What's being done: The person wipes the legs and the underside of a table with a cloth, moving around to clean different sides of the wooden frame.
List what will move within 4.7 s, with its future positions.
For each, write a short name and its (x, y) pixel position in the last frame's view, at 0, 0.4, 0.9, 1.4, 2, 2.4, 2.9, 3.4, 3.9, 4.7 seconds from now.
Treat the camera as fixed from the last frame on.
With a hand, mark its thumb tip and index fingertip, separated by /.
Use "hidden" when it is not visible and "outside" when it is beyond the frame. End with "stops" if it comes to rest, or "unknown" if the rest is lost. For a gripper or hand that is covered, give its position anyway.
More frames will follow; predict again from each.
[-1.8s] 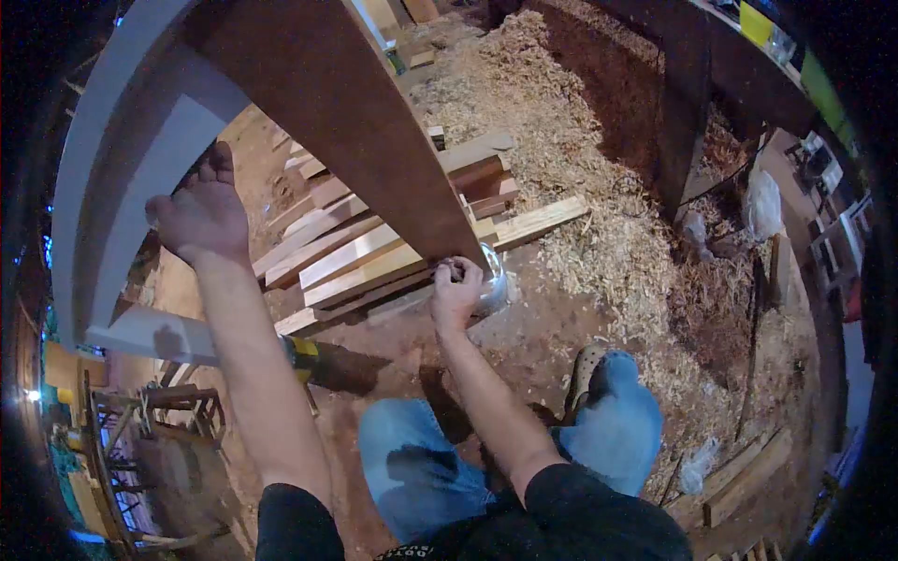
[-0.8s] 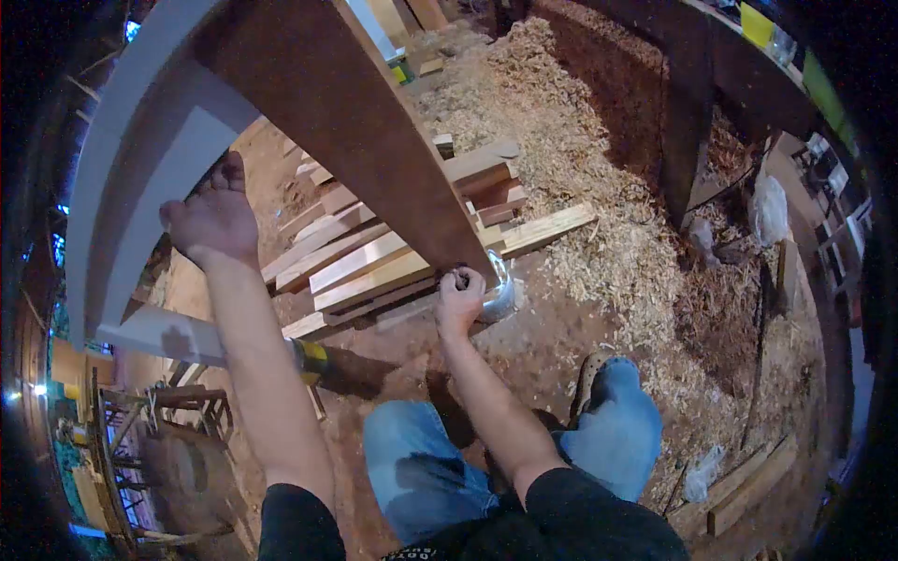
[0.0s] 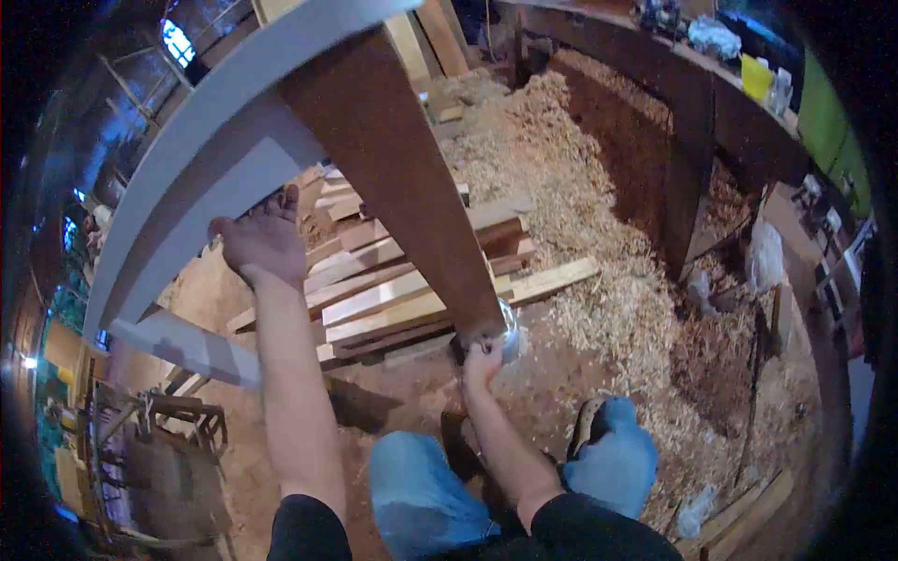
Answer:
dark brown stained cloth: (474, 345) (493, 349) (476, 342) (459, 321) (287, 136) (470, 379) (488, 346) (477, 322) (348, 121) (503, 349)
right hand: (473, 343)/(483, 341) (492, 348)/(493, 342) (482, 346)/(490, 344) (459, 312)/(460, 308) (293, 108)/(312, 98) (473, 364)/(472, 360) (496, 339)/(494, 335) (477, 312)/(476, 309) (367, 91)/(373, 85) (504, 345)/(501, 343)

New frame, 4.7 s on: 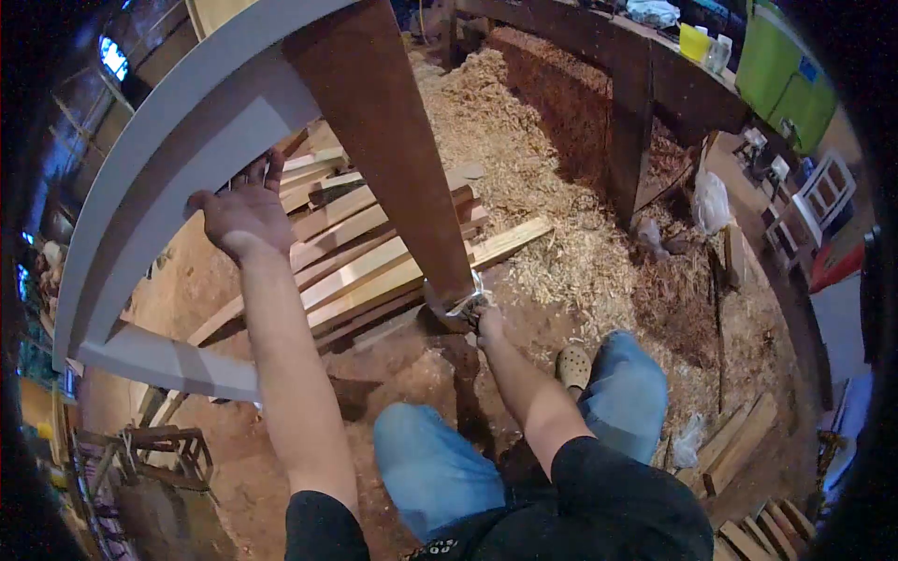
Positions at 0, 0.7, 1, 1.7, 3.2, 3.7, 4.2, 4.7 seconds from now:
dark brown stained cloth: (474, 310) (451, 249) (408, 124) (452, 192) (365, 35) (385, 31) (343, 42) (289, 66)
left hand: (194, 187)/(219, 146) (191, 194)/(214, 156) (190, 197)/(216, 155) (195, 196)/(222, 152) (186, 202)/(220, 155) stops
right hand: (475, 306)/(471, 304) (456, 243)/(459, 239) (415, 106)/(414, 101) (484, 182)/(459, 153) (363, 69)/(358, 25) (402, 40)/outside (361, 65)/(341, 18) (318, 78)/(294, 43)

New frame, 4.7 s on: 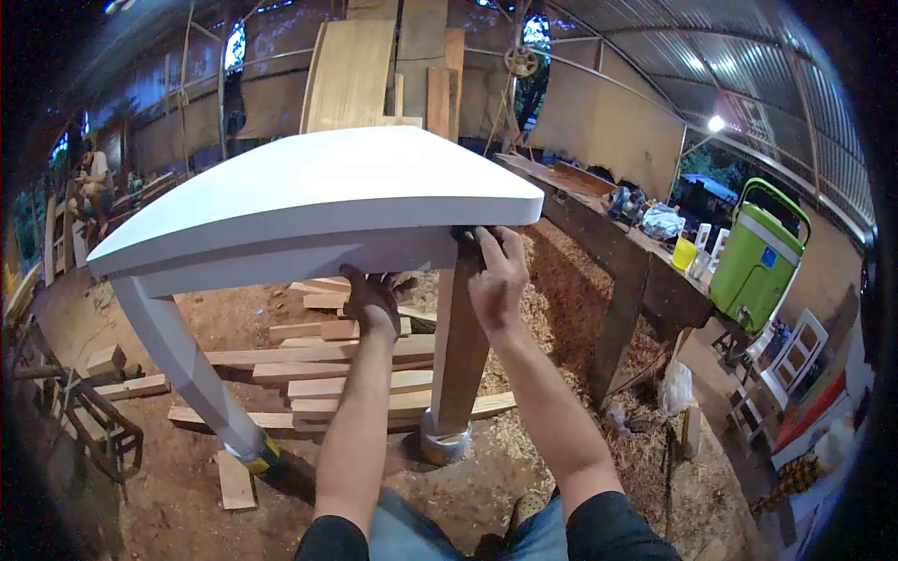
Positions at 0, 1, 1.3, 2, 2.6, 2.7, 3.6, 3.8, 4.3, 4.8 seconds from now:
dark brown stained cloth: (470, 241) (476, 241) (466, 354) (460, 440) (449, 469) (446, 474) (452, 449) (460, 448) (470, 439) (463, 437)
left hand: (341, 265)/(370, 249) (343, 265)/(372, 248) (343, 265)/(373, 248) (346, 263)/(367, 246) (354, 257)/(384, 245) (354, 257)/(384, 244) (348, 255)/(369, 245) (319, 255)/(345, 249) (299, 267)/(314, 263) (354, 265)/(357, 257)
right hand: (480, 257)/(480, 232) (484, 265)/(486, 241) (475, 349)/(469, 332) (467, 442)/(463, 431) (454, 476)/(453, 468) (449, 481)/(448, 473) (463, 453)/(458, 449) (469, 448)/(462, 447) (478, 434)/(472, 434) (471, 432)/(464, 429)

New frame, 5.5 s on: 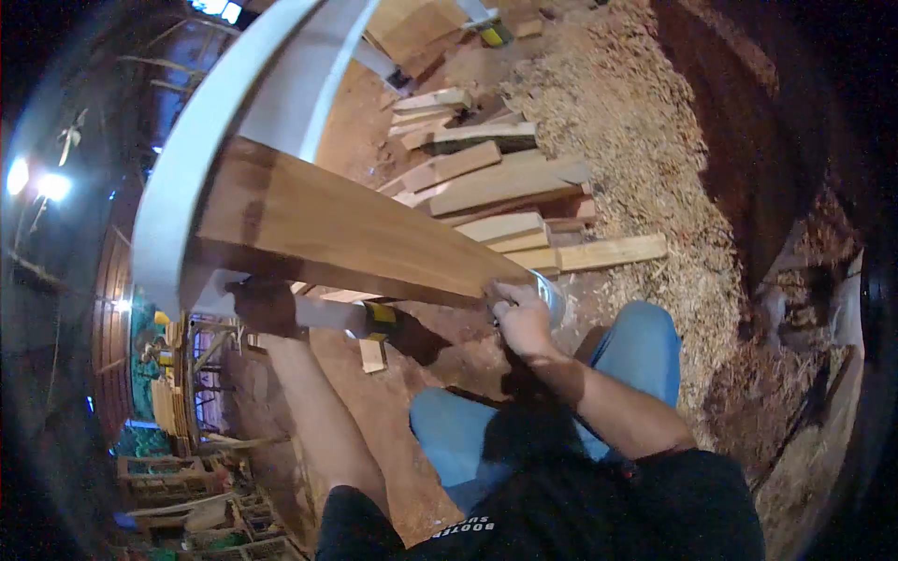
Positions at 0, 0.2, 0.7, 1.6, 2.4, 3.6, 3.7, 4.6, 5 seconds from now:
dark brown stained cloth: (495, 299) (435, 283) (219, 217) (612, 239) (593, 271) (476, 401) (457, 406) (389, 375) (378, 378)
left hand: (231, 280)/(239, 260) (226, 284)/(236, 260) (225, 286)/(232, 263) (229, 278)/(238, 255) (227, 283)/(242, 253) (240, 265)/(240, 254) (216, 294)/(232, 250) stops
right hand: (501, 304)/(499, 285) (439, 286)/(433, 263) (224, 198)/(215, 177) (634, 236)/(614, 218) (619, 266)/(599, 248) (472, 402)/(462, 398) (459, 402)/(453, 403) (394, 366)/(385, 363) (379, 380)/(384, 361)

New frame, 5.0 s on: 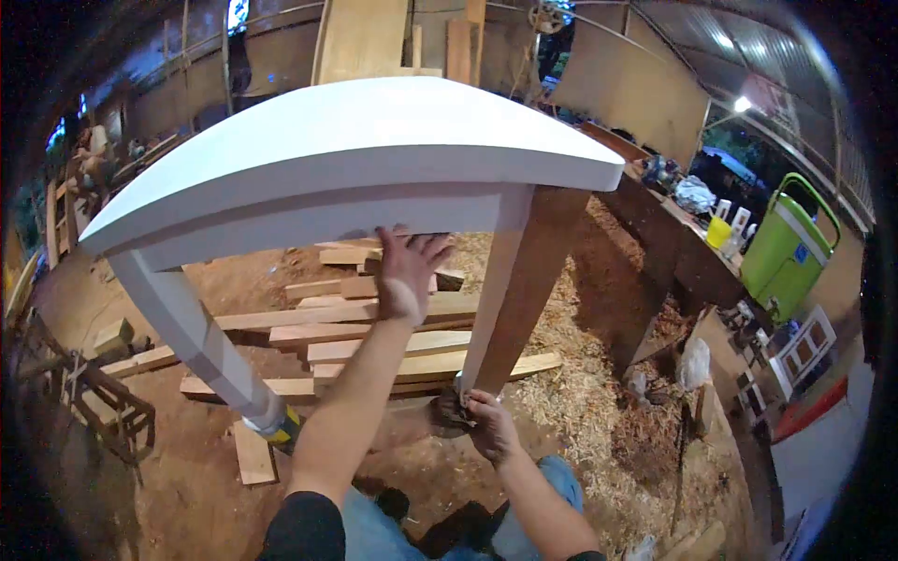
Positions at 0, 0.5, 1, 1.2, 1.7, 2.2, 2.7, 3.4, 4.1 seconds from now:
dark brown stained cloth: (455, 410) (481, 417) (439, 389) (399, 378) (438, 350) (503, 251) (506, 202) (511, 199) (377, 204)
left hand: (378, 229)/(421, 213) (246, 241)/(275, 216) (245, 238)/(285, 215) (247, 239)/(288, 218) (157, 320)/(125, 323) (195, 313)/(158, 313) (196, 312)/(159, 313) (198, 313)/(157, 317) (196, 312)/(153, 318)
right hand: (471, 402)/(463, 390) (493, 417)/(487, 397) (456, 372)/(439, 362) (416, 376)/(409, 364) (449, 355)/(449, 342) (506, 264)/(526, 247) (506, 205)/(517, 190) (498, 189)/(512, 182) (372, 221)/(363, 196)

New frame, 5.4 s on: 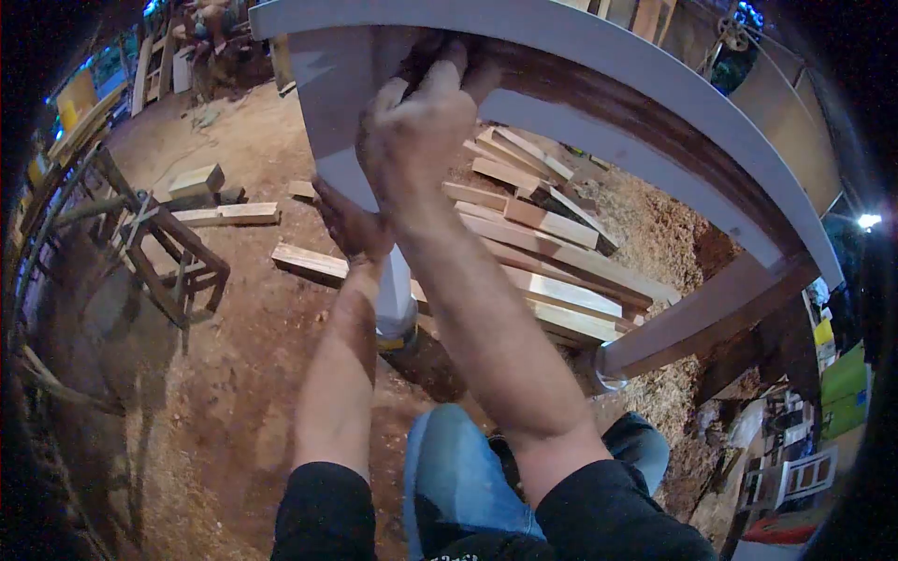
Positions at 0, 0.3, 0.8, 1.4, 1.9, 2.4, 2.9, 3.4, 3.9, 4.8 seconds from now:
dark brown stained cloth: (428, 59) (387, 55) (377, 49) (383, 69) (554, 112) (770, 264) (797, 265) (797, 263) (792, 265) (794, 270)
right hand: (402, 76)/(437, 49) (359, 76)/(383, 46) (360, 66)/(370, 54) (373, 106)/(368, 68) (543, 115)/(557, 103) (766, 259)/(777, 255) (798, 259)/(802, 253) (791, 253)/(802, 252) (790, 258)/(802, 255) (795, 266)/(800, 259)

